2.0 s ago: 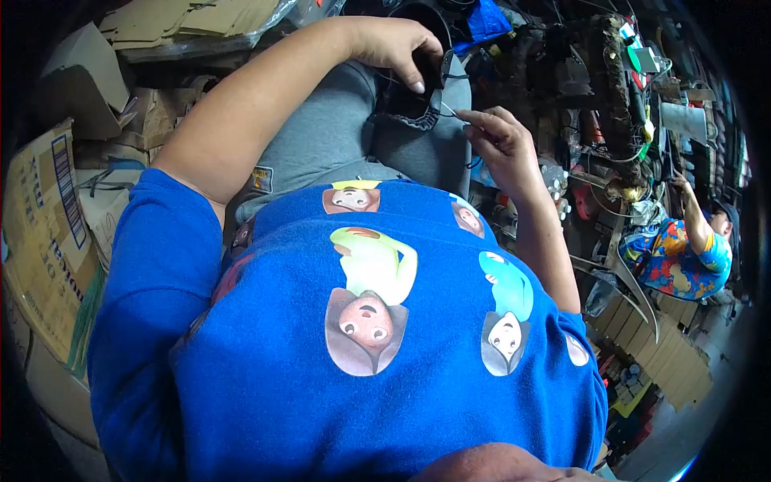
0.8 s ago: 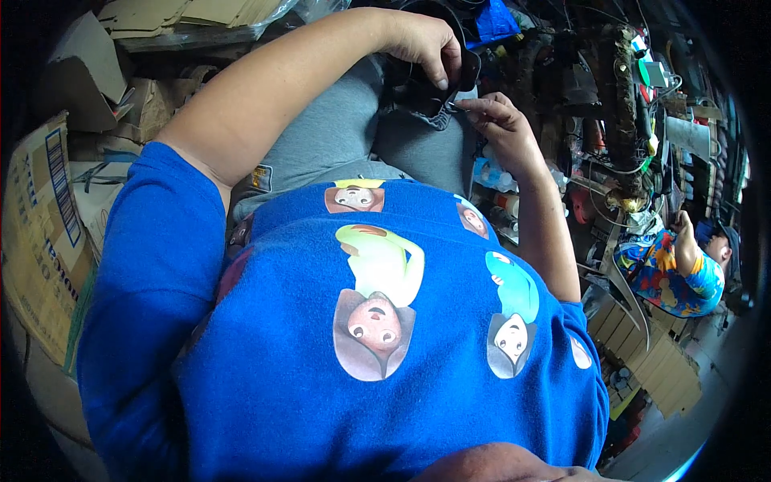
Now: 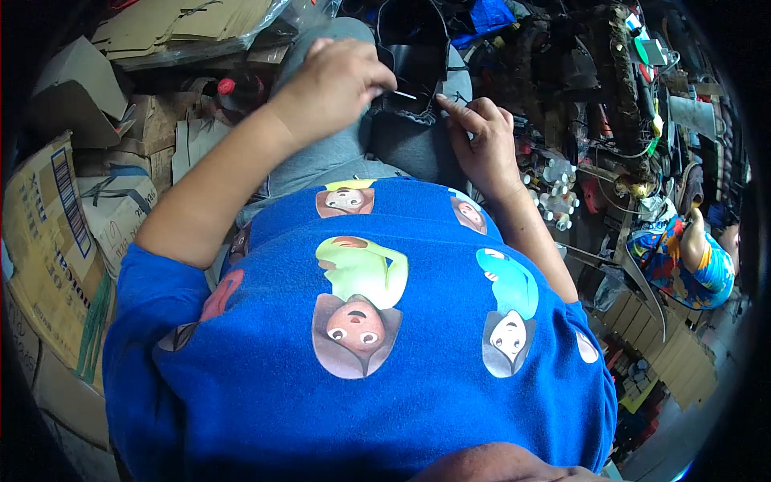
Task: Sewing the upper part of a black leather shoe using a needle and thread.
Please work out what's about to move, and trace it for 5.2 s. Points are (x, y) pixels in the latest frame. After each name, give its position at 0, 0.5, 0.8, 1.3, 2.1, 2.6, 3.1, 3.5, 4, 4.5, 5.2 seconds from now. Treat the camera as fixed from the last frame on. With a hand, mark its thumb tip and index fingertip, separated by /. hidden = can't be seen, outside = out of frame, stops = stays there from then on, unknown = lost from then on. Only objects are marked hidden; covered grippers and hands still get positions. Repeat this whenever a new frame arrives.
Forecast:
silver sewing needle: (405, 94) (422, 91) (421, 90) (425, 93) (421, 92) (422, 91) hidden hidden hidden hidden hidden
black thread: (459, 100) (460, 71) (459, 70) (456, 71) (456, 68) (455, 68) (453, 68) (422, 74) (452, 68) (452, 68) (456, 117)
left hand: (374, 89)/(390, 82) (392, 83)/(408, 81) (390, 82)/(407, 81) (402, 82)/(416, 82) (399, 86)/(402, 78) (408, 93)/(413, 81) (423, 76)/(416, 68) (408, 50)/(404, 43) (408, 97)/(409, 83) (403, 93)/(403, 87) (412, 95)/(414, 90)
right hand: (454, 125)/(439, 103) (463, 108)/(445, 95) (467, 110)/(444, 95) (459, 114)/(441, 94) (459, 112)/(442, 97) (441, 109)/(436, 92) (445, 110)/(436, 92) (446, 114)/(435, 93) (442, 110)/(434, 93) (444, 104)/(448, 95) (473, 142)/(477, 136)

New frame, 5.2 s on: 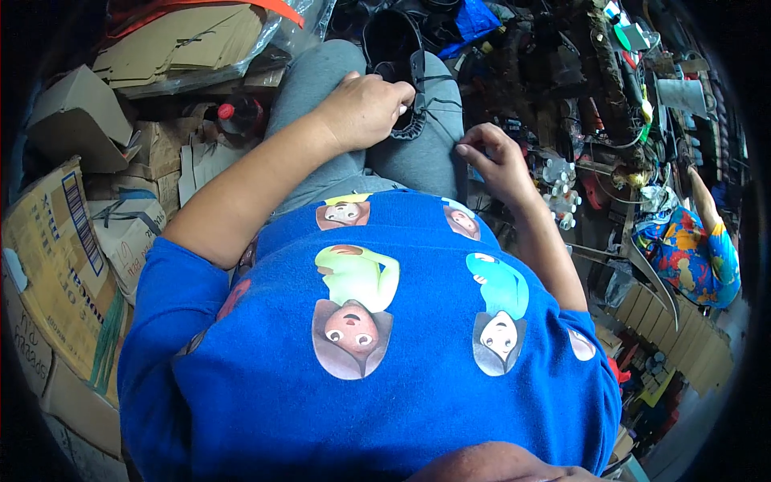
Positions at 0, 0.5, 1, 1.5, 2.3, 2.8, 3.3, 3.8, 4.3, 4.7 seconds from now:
black leather shoe: (400, 70) (386, 64) (382, 71) (382, 71) (401, 77) (404, 82) (410, 76) (404, 91) (396, 78) (386, 74)
silver sewing needle: hidden hidden hidden hidden (427, 95) (422, 110) (416, 108) (381, 88) (340, 68) (306, 54)
black thread: (445, 125) (435, 97) (428, 107) (416, 76) (443, 113) (435, 88) (435, 86) (435, 84) (435, 82) (362, 79)
left hand: (399, 109)/(401, 103) (396, 107)/(398, 105) (341, 122)/(358, 112) (435, 158)/(424, 160) (411, 99)/(415, 56) (406, 109)/(414, 98) (395, 108)/(411, 103) (383, 100)/(396, 95) (385, 95)/(396, 67) (308, 61)/(310, 49)
right hand: (462, 148)/(466, 142) (456, 101)/(459, 90) (463, 116)/(458, 110) (453, 75)/(441, 87) (443, 99)/(437, 90) (436, 119)/(429, 109) (434, 121)/(424, 111) (431, 111)/(422, 109) (426, 116)/(427, 110) (572, 93)/(529, 75)

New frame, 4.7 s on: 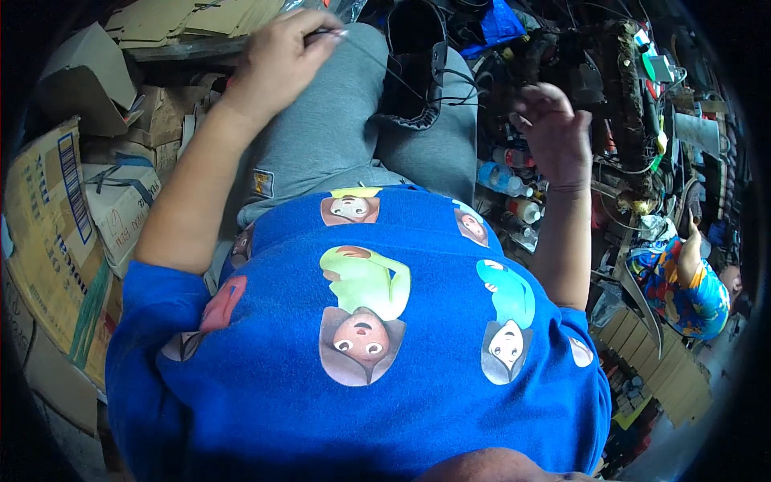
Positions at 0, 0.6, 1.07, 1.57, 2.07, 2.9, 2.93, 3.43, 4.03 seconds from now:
black leather shoe: (416, 66) (416, 66) (416, 66) (416, 66) (416, 66) (420, 65) (420, 65) (418, 83) (419, 86)
black thread: (385, 66) (391, 66) (476, 102) (403, 91) (463, 112) (335, 58) (335, 59) (466, 125) (464, 130)
left hand: (331, 40)/(335, 27) (356, 43)/(354, 35) (375, 19)/(395, 33) (353, 18)/(346, 51) (306, 30)/(315, 39) (407, 131)/(412, 114) (407, 130)/(413, 113) (425, 71)/(439, 45) (430, 85)/(437, 81)
right hand: (595, 114)/(555, 89) (448, 117)/(448, 108) (515, 105)/(514, 111) (511, 85)/(506, 108) (520, 101)/(511, 109) (462, 128)/(474, 132) (465, 130)/(478, 136) (474, 118)/(462, 103) (473, 124)/(459, 107)

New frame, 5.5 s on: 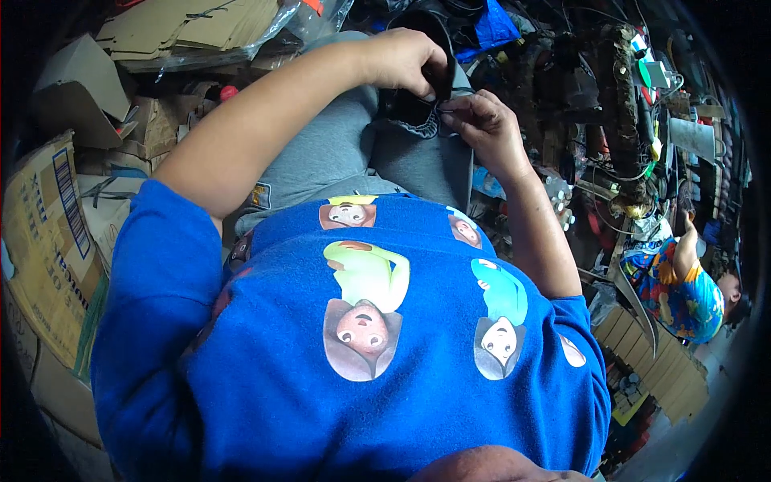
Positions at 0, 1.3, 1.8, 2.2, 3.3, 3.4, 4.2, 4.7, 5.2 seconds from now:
black leather shoe: (422, 96) (416, 73) (416, 73) (416, 73) (421, 66) (424, 69) (418, 65) stops
black thread: (463, 92) (451, 126) (449, 128) (449, 128) (322, 76) (321, 76) (456, 135) (455, 157) (454, 141)
left hand: (420, 96)/(436, 84) (398, 104)/(413, 100) (389, 97)/(406, 95) (393, 98)/(407, 96) (415, 115)/(412, 103) (412, 116)/(410, 108) (435, 120)/(410, 108) (438, 149)/(402, 114) (436, 149)/(402, 114)
right hand: (448, 121)/(443, 108) (463, 123)/(443, 108) (461, 120)/(442, 109) (457, 121)/(439, 109) (438, 119)/(438, 110) (440, 122)/(444, 116) (482, 149)/(481, 137) (485, 186)/(487, 175) (483, 136)/(490, 135)

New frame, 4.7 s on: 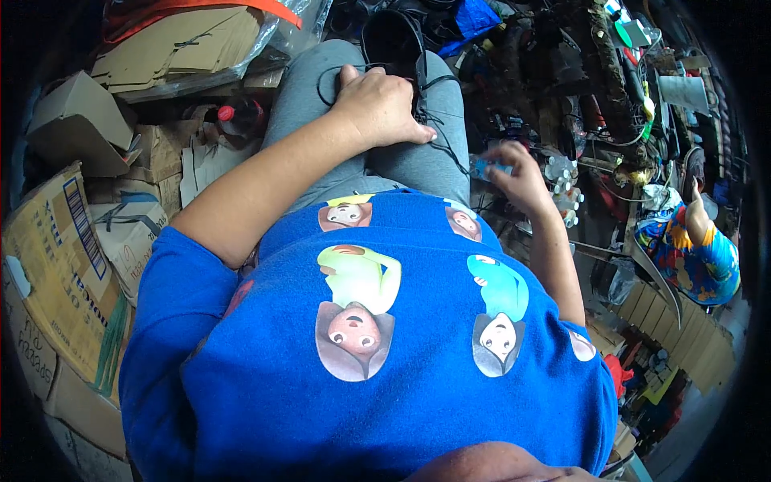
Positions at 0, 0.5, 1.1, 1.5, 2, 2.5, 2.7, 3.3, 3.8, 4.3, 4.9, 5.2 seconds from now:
black leather shoe: (400, 63) (397, 66) (398, 70) (388, 71) (388, 71) (405, 75) (403, 73) (413, 72) (406, 82) (405, 72) (390, 72) (390, 72)
silver sewing needle: hidden hidden hidden hidden hidden (432, 89) (431, 102) (430, 104) hidden hidden hidden hidden
black thread: (451, 147) (445, 131) (437, 80) (388, 100) (452, 103) (437, 75) (437, 75) (456, 71) hidden hidden (388, 83) (384, 91)
left hand: (430, 139)/(392, 111) (428, 140)/(391, 111) (390, 105)/(395, 102) (291, 101)/(295, 98) (207, 81)/(214, 84) (411, 85)/(415, 47) (408, 84)/(413, 47) (398, 98)/(421, 96) (390, 99)/(408, 91) (394, 80)/(404, 55) (341, 41)/(334, 61) (293, 27)/(279, 68)
right hand: (484, 171)/(485, 161) (473, 122)/(479, 119) (444, 109)/(440, 106) (509, 105)/(506, 105) (577, 100)/(571, 105) (451, 89)/(445, 81) (448, 100)/(442, 93) (446, 118)/(436, 108) (440, 111)/(429, 109) (433, 109)/(425, 104) (475, 97)/(472, 98) (460, 123)/(476, 133)

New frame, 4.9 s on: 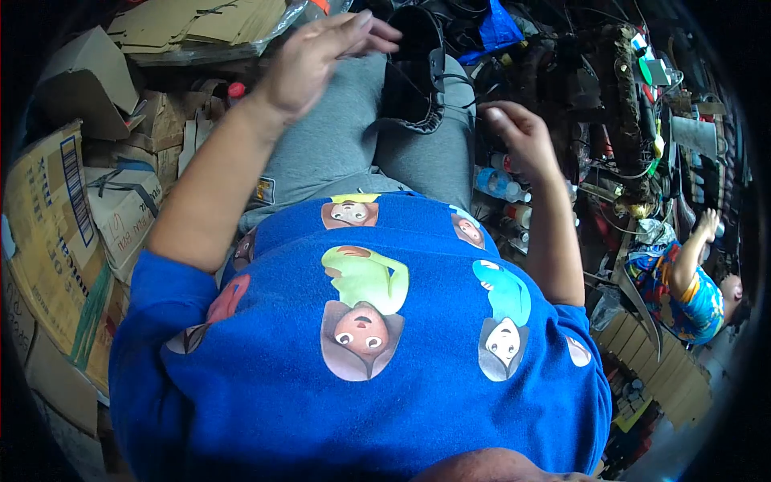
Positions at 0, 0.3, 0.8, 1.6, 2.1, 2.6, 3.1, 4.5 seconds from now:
black leather shoe: (416, 72) (416, 72) (416, 72) (427, 75) (423, 84) (423, 88) (419, 72) (419, 72)
silver sewing needle: hidden hidden hidden (453, 106) (448, 104) (447, 102) (443, 102) (438, 100)
black thread: (410, 82) (403, 90) (369, 63) (463, 86) stops
left hand: (371, 32)/(359, 51) (322, 10)/(301, 50) (336, 21)/(331, 20) (426, 101)/(437, 87) (424, 88)/(431, 84) (426, 91)/(440, 86) (376, 79)/(395, 71) (405, 98)/(408, 94)
right hand: (492, 109)/(488, 110) (473, 132)/(487, 145) (541, 109)/(519, 100) (473, 125)/(466, 110) (467, 116)/(458, 104) (458, 111)/(451, 100) (462, 124)/(449, 108) (462, 116)/(443, 99)

